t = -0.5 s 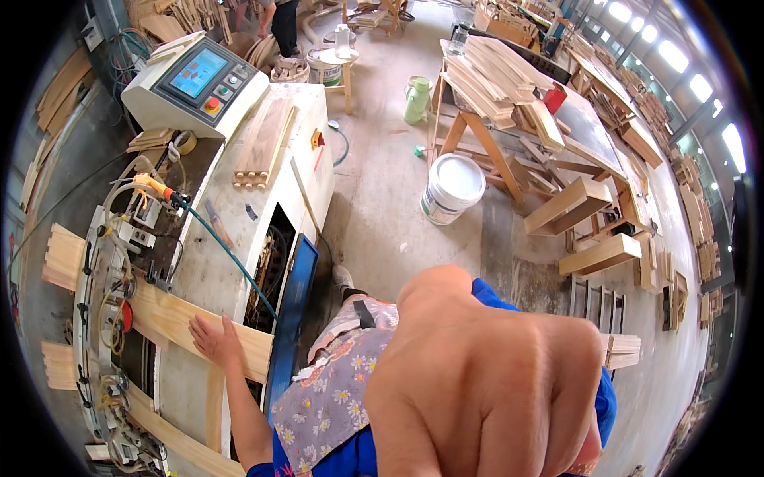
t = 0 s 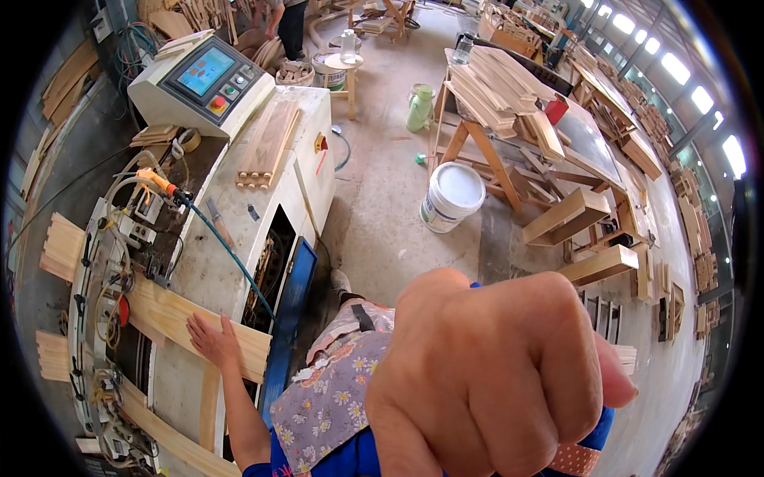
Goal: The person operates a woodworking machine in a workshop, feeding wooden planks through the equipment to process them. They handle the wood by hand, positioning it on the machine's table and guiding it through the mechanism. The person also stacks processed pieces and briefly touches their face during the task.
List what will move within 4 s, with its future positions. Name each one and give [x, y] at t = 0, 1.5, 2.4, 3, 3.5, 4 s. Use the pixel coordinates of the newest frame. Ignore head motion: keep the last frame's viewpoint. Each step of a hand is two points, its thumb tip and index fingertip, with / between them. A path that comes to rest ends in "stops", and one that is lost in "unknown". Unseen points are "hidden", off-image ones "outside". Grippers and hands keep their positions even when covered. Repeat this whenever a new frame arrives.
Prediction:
right hand: [630, 389]/[541, 423] [613, 430]/[538, 427] [577, 417]/[509, 424] [255, 343]/[252, 322] [259, 346]/[262, 324] [261, 322]/[264, 308]

